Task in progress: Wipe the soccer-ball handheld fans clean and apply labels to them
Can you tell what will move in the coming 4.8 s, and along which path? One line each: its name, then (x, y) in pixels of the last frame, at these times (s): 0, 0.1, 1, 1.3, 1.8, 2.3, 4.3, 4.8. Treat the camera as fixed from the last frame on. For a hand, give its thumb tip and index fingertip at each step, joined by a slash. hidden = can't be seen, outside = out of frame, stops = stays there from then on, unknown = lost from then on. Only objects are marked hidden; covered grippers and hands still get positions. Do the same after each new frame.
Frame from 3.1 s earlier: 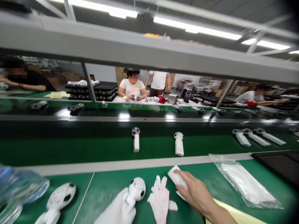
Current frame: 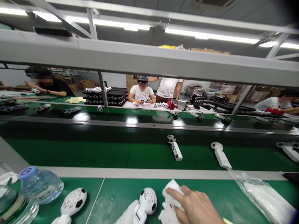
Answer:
white soccer-ball handheld fan: hidden hidden (132, 223) (132, 221) (133, 217) (133, 216) hidden hidden
white rectangular sponge: (175, 195) (179, 197) (203, 200) (198, 200) (154, 191) (151, 185) (207, 195) (207, 195)
small white wipe: hidden hidden hidden hidden hidden hidden (133, 214) (151, 180)
right hand: (179, 204)/(166, 191) (184, 205)/(171, 191) (206, 201)/(196, 187) (199, 203)/(189, 187) (158, 204)/(145, 188) (154, 200)/(142, 185) (138, 201)/(129, 196) (143, 169)/(136, 177)

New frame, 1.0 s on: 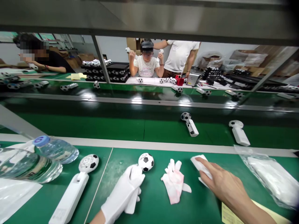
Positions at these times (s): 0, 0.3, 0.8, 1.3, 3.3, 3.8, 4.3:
white soccer-ball handheld fan: (137, 182) (136, 182) (137, 179) (137, 179) hidden hidden (144, 184)
white rectangular sponge: (203, 169) (198, 168) (156, 161) (154, 156) (210, 167) stops
small white wipe: hidden hidden hidden hidden (137, 178) (154, 152) (152, 151)
left hand: (143, 173)/(141, 169) (146, 172)/(144, 169) (134, 182)/(141, 182) (133, 170)/(143, 171) unknown
right hand: (205, 170)/(197, 158) (198, 170)/(190, 158) (160, 169)/(148, 157) (156, 167)/(145, 155) (141, 168)/(132, 165) (145, 142)/(139, 149) (152, 142)/(148, 139)

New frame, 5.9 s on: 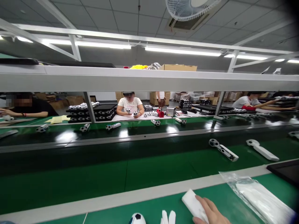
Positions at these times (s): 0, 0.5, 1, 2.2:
white rectangular sponge: (195, 207) (176, 203) (157, 215) (198, 201)
right hand: (201, 211)/(196, 196) (181, 214)/(174, 197) outside/(151, 207) (198, 206)/(192, 191)

